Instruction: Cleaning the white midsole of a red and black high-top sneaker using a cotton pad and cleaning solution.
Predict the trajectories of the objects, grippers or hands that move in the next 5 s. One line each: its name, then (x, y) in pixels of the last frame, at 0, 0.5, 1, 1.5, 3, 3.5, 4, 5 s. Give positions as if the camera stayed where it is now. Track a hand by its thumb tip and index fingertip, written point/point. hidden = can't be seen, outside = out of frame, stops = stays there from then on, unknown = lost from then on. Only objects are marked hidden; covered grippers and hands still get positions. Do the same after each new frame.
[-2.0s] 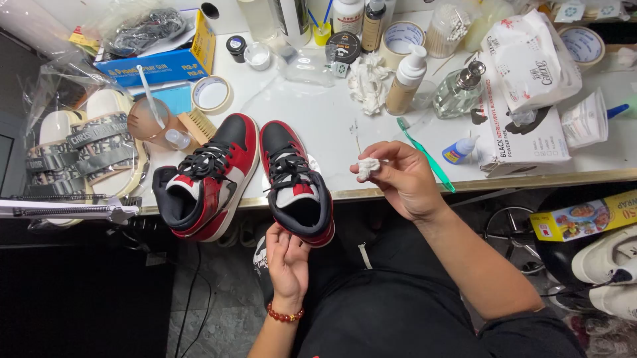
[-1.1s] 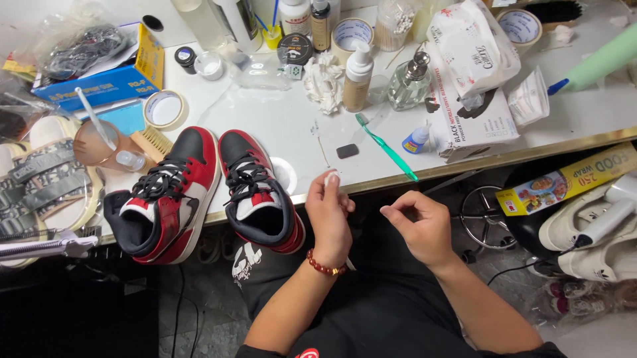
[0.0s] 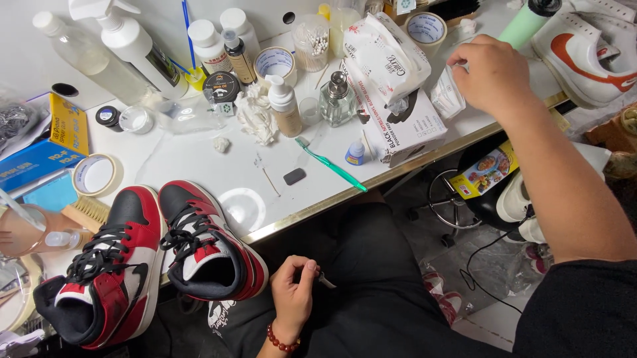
plastic bag of cotton pads: (449, 93) (449, 91) (370, 219) (301, 275) (310, 272) (314, 257) (360, 229) (459, 95)
left hand: (312, 261)/(314, 266) (319, 269)/(319, 268) (369, 245)/(351, 214) (314, 279)/(301, 241) (331, 268)/(297, 253) (325, 259)/(285, 237) (364, 242)/(335, 206) (349, 251)/(330, 210)
right hand: (453, 68)/(451, 65) (457, 83)/(458, 77) (386, 223)/(387, 217) (318, 270)/(314, 262) (321, 297)/(314, 275) (348, 258)/(351, 256) (387, 246)/(384, 240) (393, 197)/(387, 197)

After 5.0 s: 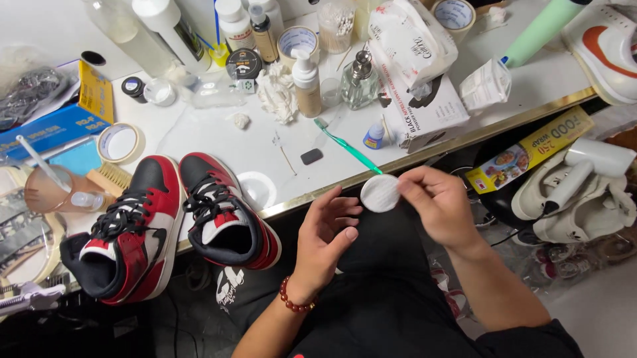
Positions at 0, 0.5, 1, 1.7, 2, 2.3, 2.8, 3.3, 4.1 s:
round white cotton pad: (379, 193) (335, 230) (334, 229) (326, 226) (327, 226) (329, 228) (333, 241) (355, 214) (410, 104)
left hand: (358, 230)/(343, 190) (326, 233)/(318, 220) (334, 239)/(329, 223) (327, 231)/(328, 220) (329, 229)/(329, 220) (330, 229)/(329, 222) (330, 247)/(329, 238) (352, 225)/(343, 213) (362, 65)/(347, 49)
right hand: (405, 184)/(399, 184) (353, 237)/(354, 223) (346, 237)/(352, 229) (337, 234)/(341, 197) (339, 229)/(339, 197) (340, 229)/(336, 202) (344, 238)/(340, 235) (358, 221)/(354, 213) (414, 106)/(417, 99)

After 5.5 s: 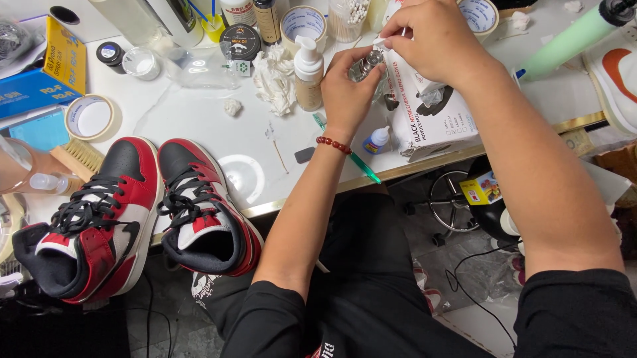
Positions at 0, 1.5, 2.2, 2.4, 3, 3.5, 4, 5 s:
round white cotton pad: (379, 43) (375, 49) (372, 62) (373, 62) (375, 53) (374, 63) (371, 64) (371, 230)
left hand: (381, 67)/(371, 50) (381, 70)/(366, 53) (381, 70)/(368, 55) (382, 70)/(368, 54) (381, 71)/(369, 55) (382, 70)/(368, 56) (381, 70)/(368, 55) (246, 346)/(235, 357)
right hand: (388, 40)/(390, 37) (382, 51)/(379, 42) (381, 59)/(379, 58) (380, 57)/(375, 57) (385, 47)/(378, 45) (383, 58)/(376, 56) (382, 57)/(375, 55) (372, 239)/(366, 214)

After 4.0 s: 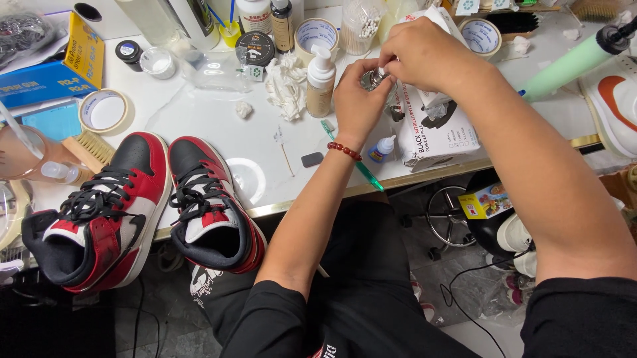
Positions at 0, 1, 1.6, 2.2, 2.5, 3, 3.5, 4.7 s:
red and black high-top sneaker: (214, 206) (214, 206) (209, 202) (267, 255) (276, 295) (279, 317) (283, 323) (277, 332)
round white cotton pad: (382, 72) (375, 226) (315, 241) (290, 203) (296, 246) (294, 272) (282, 280) (280, 282)
left hand: (391, 77)/(380, 63) (251, 328)/(240, 337) (264, 244)/(203, 230) (191, 315)/(241, 249) (223, 280)/(269, 254) (232, 295)/(263, 268) (237, 304)/(269, 278) (227, 313)/(268, 288)
right hand: (393, 66)/(386, 63) (376, 236)/(371, 211) (318, 245)/(312, 233) (295, 203)/(290, 200) (300, 244)/(296, 236) (301, 277)/(296, 266) (288, 282)/(285, 273) (287, 282)/(285, 274)

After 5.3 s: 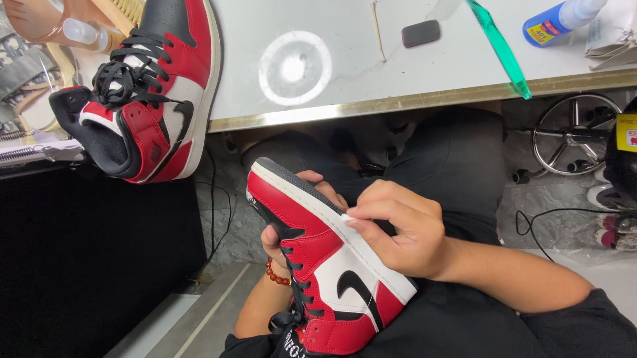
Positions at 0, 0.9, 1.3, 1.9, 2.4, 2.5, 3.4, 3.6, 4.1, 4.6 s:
red and black high-top sneaker: (326, 259) (330, 258) (334, 257) (348, 264) (348, 271) (351, 268) (345, 260) (334, 260) (337, 256) (340, 259)
round white cotton pad: (346, 218) (360, 229) (359, 214) (369, 209) (371, 214) (357, 200) (368, 205) (348, 199) (339, 216) (356, 247)
left hand: (269, 234)/(318, 179) (285, 246)/(309, 185) (297, 250)/(313, 182) (321, 266)/(345, 196) (329, 279)/(344, 193) (332, 276)/(342, 191) (314, 258)/(340, 185) (291, 227)/(309, 150) (275, 194)/(317, 162) (278, 194)/(315, 175)
right hand: (351, 220)/(354, 210) (361, 228)/(364, 222) (360, 215)/(364, 207) (371, 210)/(376, 204) (373, 215)/(370, 206) (367, 203)/(366, 194) (375, 211)/(372, 202) (365, 199)/(357, 189) (355, 218)/(346, 209) (370, 244)/(358, 234)

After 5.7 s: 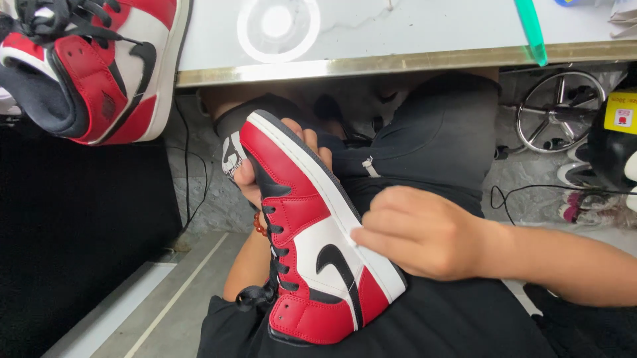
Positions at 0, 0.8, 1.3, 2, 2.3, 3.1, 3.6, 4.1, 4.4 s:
red and black high-top sneaker: (317, 234) (308, 235) (296, 240) (257, 249) (316, 271) (346, 247) (348, 237) (335, 244) (330, 244)
round white cotton pad: (352, 239) (350, 236) (341, 233) (364, 251) (343, 216) (367, 234) (386, 210) (381, 201) (371, 201)
left hand: (238, 166)/(283, 143) (229, 175)/(273, 158) (212, 191)/(260, 158) (138, 234)/(179, 173) (216, 262)/(240, 204) (362, 258)/(331, 200) (368, 242)/(338, 175) (354, 240)/(337, 158) (347, 240)/(328, 162)
right hand: (384, 258)/(359, 239) (375, 247)/(359, 230) (356, 246)/(346, 231) (378, 247)/(365, 243) (354, 208)/(346, 207) (376, 222)/(374, 217) (394, 211)/(393, 208) (386, 199)/(386, 191) (378, 200)/(372, 192)

